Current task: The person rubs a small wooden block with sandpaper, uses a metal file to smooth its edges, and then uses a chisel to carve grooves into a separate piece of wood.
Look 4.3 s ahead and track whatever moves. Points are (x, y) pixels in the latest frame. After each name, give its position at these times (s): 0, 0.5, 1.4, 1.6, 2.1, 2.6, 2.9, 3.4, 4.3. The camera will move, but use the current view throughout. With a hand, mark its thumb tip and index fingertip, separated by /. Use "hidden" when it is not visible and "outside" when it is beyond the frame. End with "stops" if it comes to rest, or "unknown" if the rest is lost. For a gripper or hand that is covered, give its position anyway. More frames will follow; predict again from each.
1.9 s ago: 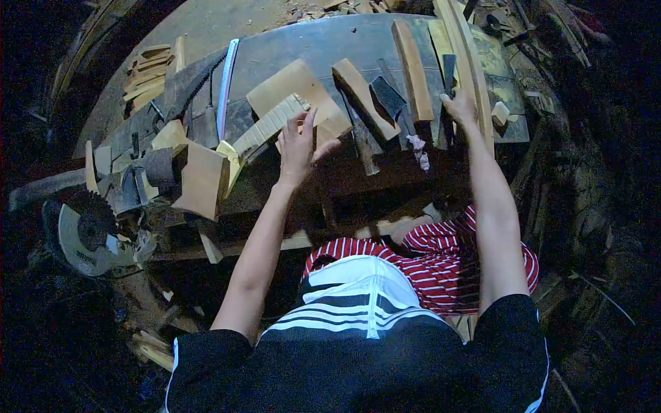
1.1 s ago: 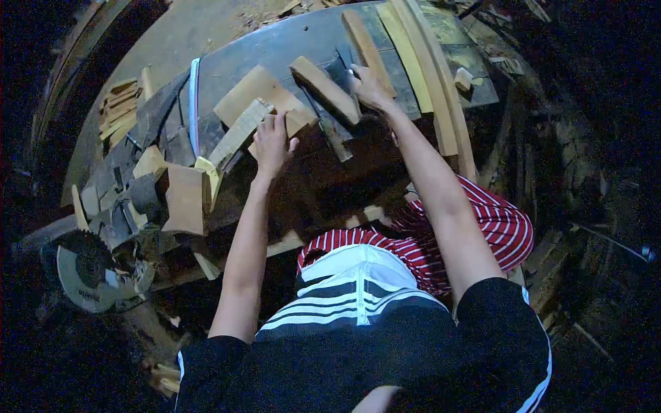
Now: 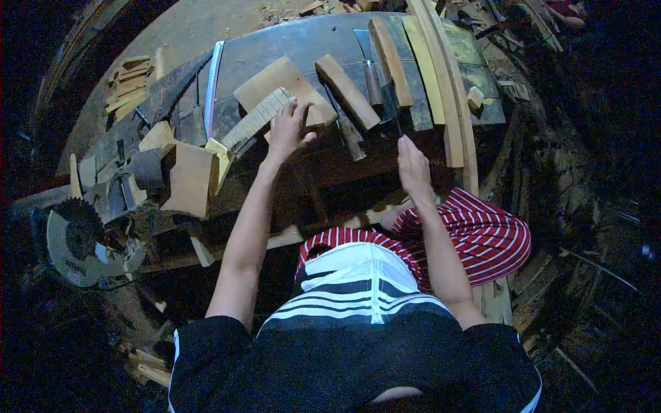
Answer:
long metal file with cloth-wrapped handle: (396, 116) (325, 108) (336, 109) (339, 105) (347, 104) (340, 100) (354, 104) stops
small wooden block: (313, 116) (311, 115) (326, 116) (330, 114) (336, 113) (337, 115) (335, 115) (338, 110) (344, 114)
left hand: (314, 135)/(309, 104) (312, 132)/(304, 105) (318, 133)/(318, 111) (323, 125)/(323, 112) (321, 120)/(321, 111) (322, 120)/(325, 106) (322, 126)/(324, 109) (324, 122)/(324, 109) (328, 124)/(332, 112)
right hand: (401, 142)/(401, 139) (347, 146)/(342, 126) (347, 131)/(345, 116) (351, 136)/(349, 121) (356, 137)/(352, 119) (349, 131)/(346, 117) (359, 128)/(359, 115) (358, 135)/(352, 121) (356, 137)/(357, 132)

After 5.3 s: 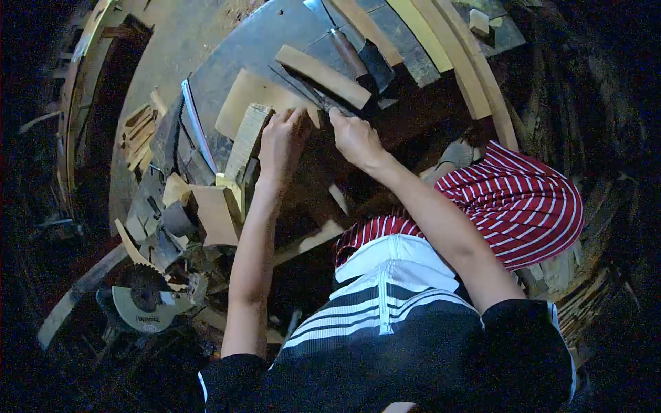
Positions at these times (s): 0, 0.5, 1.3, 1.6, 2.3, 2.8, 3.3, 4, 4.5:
long metal file with cloth-wrapped handle: (312, 95) (318, 95) (318, 100) (311, 96) (295, 65) (311, 69) (312, 97) (314, 94) (302, 92)
small wooden block: (311, 118) (311, 116) (309, 117) (307, 116) (293, 140) (305, 133) (307, 116) stops
left hand: (307, 126)/(305, 113) (305, 130)/(305, 110) (305, 130)/(301, 113) (307, 129)/(301, 112) (294, 149)/(281, 135) (298, 144)/(298, 125) (299, 129)/(299, 110) stops
right hand: (339, 122)/(340, 119) (337, 123)/(335, 117) (338, 130)/(336, 120) (339, 124)/(337, 117) (306, 110)/(313, 117) (322, 107)/(324, 113) (336, 123)/(342, 123) (329, 117)/(335, 117) (328, 117)/(333, 117)

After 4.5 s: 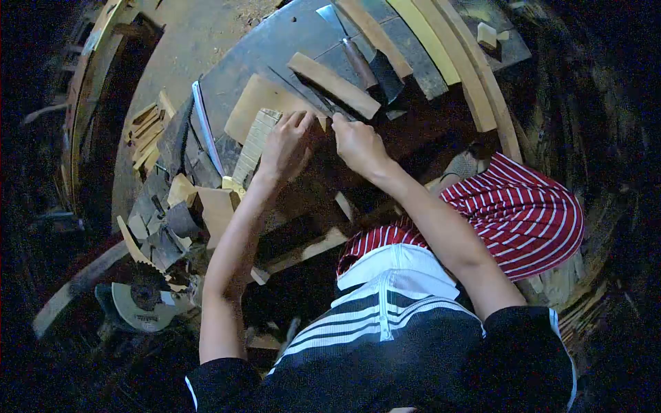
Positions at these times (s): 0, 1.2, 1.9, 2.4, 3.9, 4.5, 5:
long metal file with cloth-wrapped handle: (313, 100) (316, 87) (332, 77) (325, 94) stops
small wooden block: (318, 124) (310, 159) (317, 133) (324, 120) (320, 115) stops
left hand: (307, 141)/(311, 115) (315, 169)/(305, 161) (309, 143)/(305, 125) (312, 130)/(319, 111) (310, 124)/(314, 107) stops
right hand: (338, 125)/(342, 126) (322, 145)/(327, 142) (356, 116)/(349, 131) (347, 124)/(352, 126) (340, 117)/(345, 119) (347, 128)/(346, 121) (344, 122)/(346, 121)

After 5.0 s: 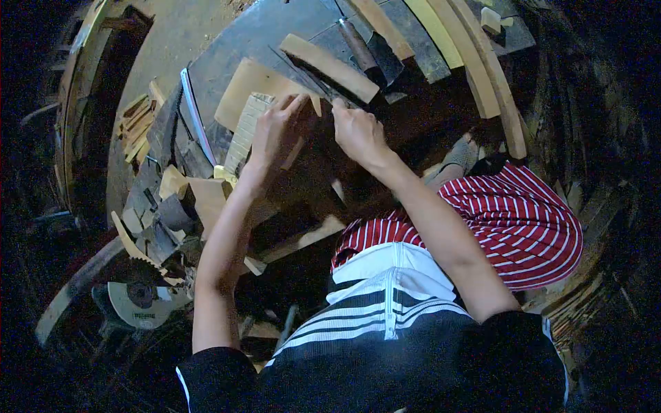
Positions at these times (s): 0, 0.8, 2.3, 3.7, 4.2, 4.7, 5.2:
long metal file with cloth-wrapped handle: (315, 83) (301, 73) (327, 85) (319, 91) (316, 91) (316, 85) (315, 85)
small wooden block: (313, 106) (309, 156) (310, 118) (311, 112) stops
left hand: (306, 119)/(307, 98) (321, 179)/(290, 147) (297, 106)/(293, 105) (297, 99)/(292, 104) stops
right hand: (340, 114)/(342, 112) (324, 148)/(321, 131) (353, 124)/(355, 114) (341, 118)/(338, 107) (335, 117)/(335, 110) (336, 111)/(334, 104) (337, 110)/(337, 108)

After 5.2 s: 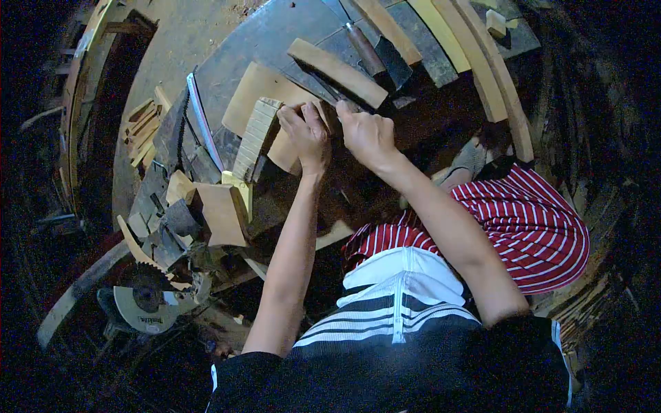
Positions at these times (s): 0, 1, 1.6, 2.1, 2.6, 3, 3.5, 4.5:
left hand: (310, 105)/(303, 107) (333, 118)/(302, 103) (324, 115)/(306, 101) (315, 102)/(307, 99) (314, 106)/(305, 106) (312, 106)/(306, 104) (314, 105)/(308, 103) (289, 88)/(313, 109)
right hand: (347, 117)/(346, 115) (338, 119)/(337, 125) (345, 114)/(350, 115) (350, 122)/(355, 121) (355, 122)/(356, 118) (354, 121)/(357, 118) (356, 125)/(355, 117) (326, 139)/(326, 114)

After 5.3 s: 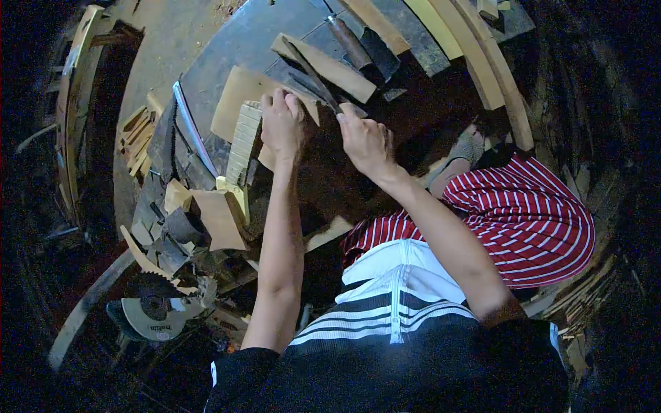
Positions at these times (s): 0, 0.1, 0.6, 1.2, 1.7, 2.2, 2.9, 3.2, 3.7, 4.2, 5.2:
long metal file with cloth-wrapped handle: (321, 85) (316, 86) (317, 93) (307, 87) (340, 82) (213, 174) (206, 244) (217, 225) (250, 168) (290, 157) (338, 108)
small wooden block: (308, 112) (309, 111) (309, 114) (307, 109) (295, 181) (274, 259) (269, 286) (272, 281) (290, 244) (275, 241) (229, 177)
left hand: (294, 93)/(288, 93) (291, 94)/(288, 97) (285, 97)/(285, 103) (304, 100)/(291, 91) (257, 197)/(289, 144) (229, 243)/(259, 235) (230, 269)/(259, 272) (242, 279)/(262, 249) (302, 259)/(278, 219) (262, 237)/(280, 227) (211, 172)/(199, 170)
right hand: (341, 116)/(345, 116) (340, 118)/(344, 118) (339, 122)/(339, 115) (338, 117)/(339, 109) (358, 108)/(366, 100) (273, 233)/(283, 219) (258, 289)/(265, 274) (263, 266)/(274, 258) (291, 223)/(293, 219) (316, 196)/(312, 200) (357, 152)/(353, 150)

